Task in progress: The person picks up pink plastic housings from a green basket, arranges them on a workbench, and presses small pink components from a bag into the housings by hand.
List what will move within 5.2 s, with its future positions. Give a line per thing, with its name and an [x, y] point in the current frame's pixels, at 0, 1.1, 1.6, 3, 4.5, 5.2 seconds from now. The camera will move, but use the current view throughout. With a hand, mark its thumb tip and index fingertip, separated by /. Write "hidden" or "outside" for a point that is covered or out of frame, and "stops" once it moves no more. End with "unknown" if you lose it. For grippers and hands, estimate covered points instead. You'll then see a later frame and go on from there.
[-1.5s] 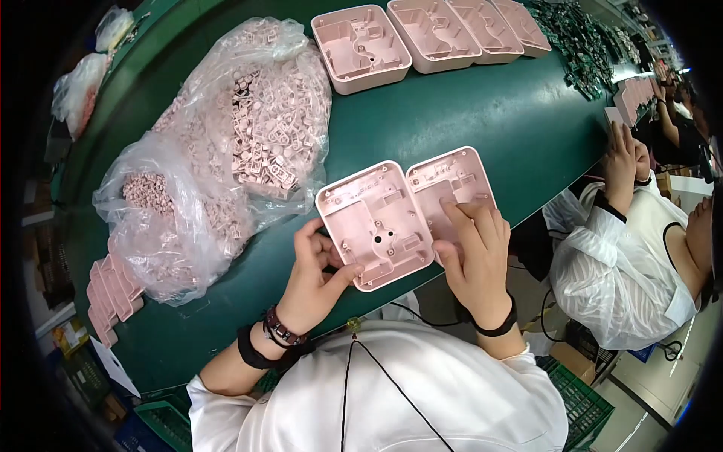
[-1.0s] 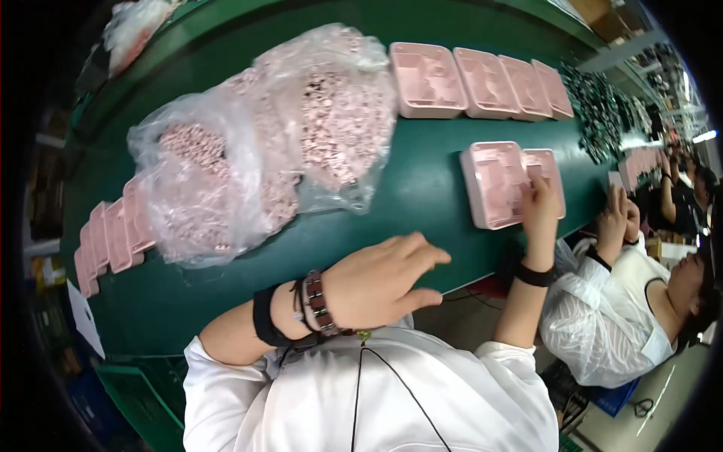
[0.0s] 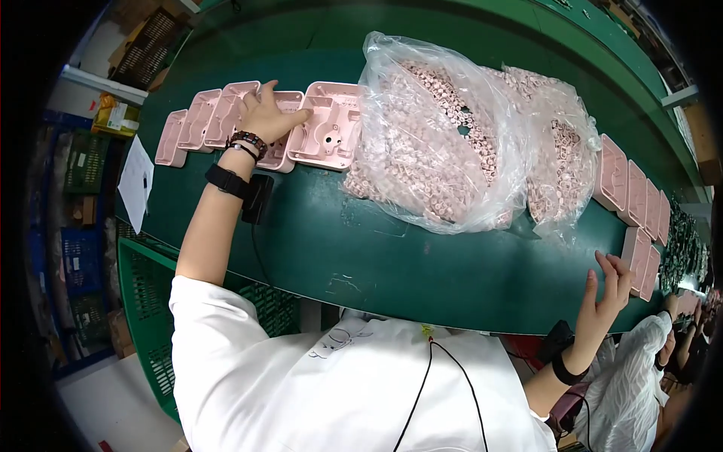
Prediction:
pink plastic housing: [329, 127] [487, 270] [545, 262] [567, 294] [562, 282] [571, 271]
pink plastic housing: [277, 132] [462, 282] [547, 250] [514, 305] [514, 288] [519, 272]
pink plastic housing: [233, 113] [400, 246] [511, 215] [464, 254] stops
pink plastic housing: [200, 120] [200, 120] [200, 120] [200, 120] [390, 256] [410, 246]
pink plastic housing: [172, 138] [172, 138] [172, 138] [172, 138] [326, 245] [367, 237]
left hand: [307, 117]/[270, 82] [469, 272]/[467, 242] [571, 242]/[560, 228] [307, 186]/[297, 163] [384, 280]/[351, 249] [576, 155]/[567, 145]
right hand: [594, 274]/[600, 257] [546, 304]/[560, 276] [601, 284]/[612, 252] [584, 314]/[591, 297] [531, 297]/[536, 282] [580, 298]/[586, 285]

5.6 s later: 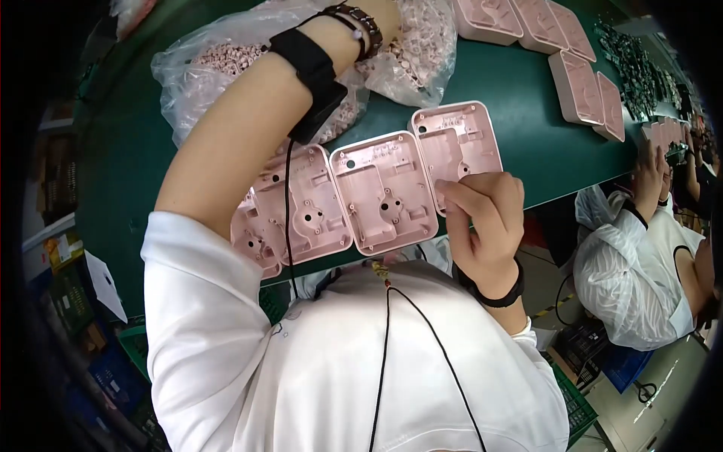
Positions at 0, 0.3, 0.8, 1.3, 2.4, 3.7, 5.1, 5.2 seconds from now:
handful of small pink components: hidden hidden hidden [390, 162] [445, 180] [366, 224] [298, 258] [287, 273]
left hand: [390, 23]/[387, 23] [421, 41]/[415, 34] outside/[417, 6] [374, 100]/[398, 123] [449, 190]/[444, 185] [389, 241]/[389, 206] [323, 273]/[296, 209] [316, 290]/[295, 217]
right hand: [454, 197]/[443, 185] [491, 208]/[489, 197] [494, 178]/[497, 155] [383, 187]/[377, 164] [494, 173]/[488, 149] [405, 229]/[392, 222] [330, 239]/[306, 231] [321, 259]/[296, 252]

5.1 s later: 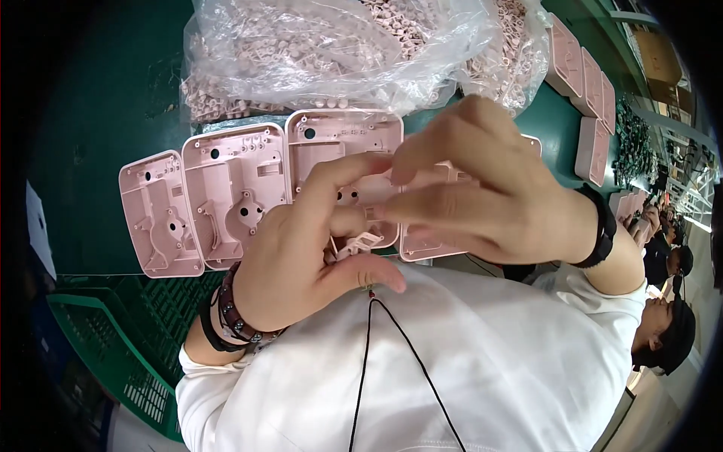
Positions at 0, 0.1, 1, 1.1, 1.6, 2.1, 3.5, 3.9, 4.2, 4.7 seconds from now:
handful of small pink components: [359, 242] [351, 265] [272, 251] [265, 250] [235, 244] [200, 271] [111, 286] [109, 299] [126, 277] hidden
left hand: [397, 269]/[374, 166] [402, 297]/[383, 179] [289, 232]/[281, 200] [286, 235]/[280, 199] [269, 251]/[242, 177] [230, 292]/[216, 220] [122, 296]/[105, 221] [100, 315]/[104, 215] [125, 288]/[128, 258] [117, 239]/[113, 231]
right hand: [428, 226]/[405, 206] [403, 250]/[376, 235] [339, 137]/[326, 125] [323, 134]/[311, 126] [295, 168]/[262, 154] [238, 283]/[202, 277] [143, 273]/[128, 258] [120, 284]/[103, 280] [124, 301]/[105, 273] [119, 207]/[115, 201]

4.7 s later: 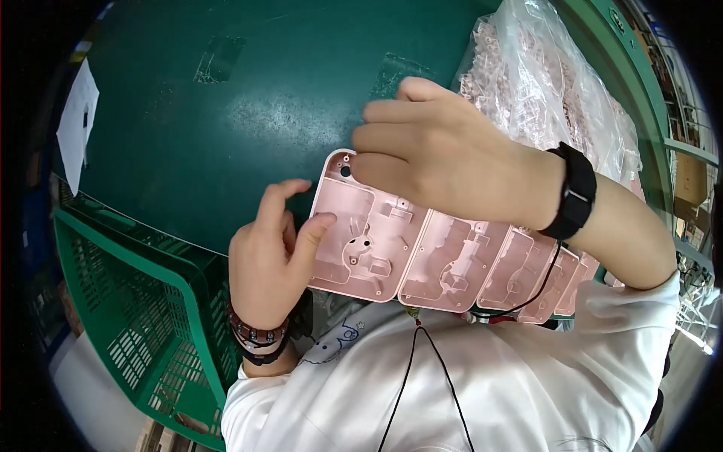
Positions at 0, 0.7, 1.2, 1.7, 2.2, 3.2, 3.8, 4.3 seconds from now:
pink plastic housing: [583, 276] [583, 276] [583, 276] [583, 276] [583, 276] [626, 238] [618, 236] [618, 236]
pink plastic housing: [558, 275] [558, 275] [558, 275] [558, 275] [558, 275] [596, 241] [588, 238] [588, 238]
pink plastic housing: [514, 269] [514, 269] [514, 269] [514, 269] [514, 269] [581, 230] stops
pink plastic housing: [450, 254] [450, 254] [450, 254] [450, 254] [450, 254] [550, 235] [556, 232] [556, 232]
pink plastic housing: [361, 228] [361, 228] [361, 228] [357, 229] [352, 197] [490, 233] [524, 238] [529, 238]
left hand: [320, 210]/[293, 193] [318, 293]/[294, 237] [575, 358]/[600, 332] [408, 219]/[404, 174] [395, 209]/[362, 149] [529, 291]/[517, 231] [573, 284]/[553, 232] [574, 281]/[568, 238]
right hand: [383, 182]/[384, 173] [421, 159]/[394, 197] [583, 290]/[568, 304] [667, 186]/[658, 178] [659, 160]/[649, 152] [631, 260]/[644, 256] [650, 245]/[648, 243] [647, 254]/[648, 249]

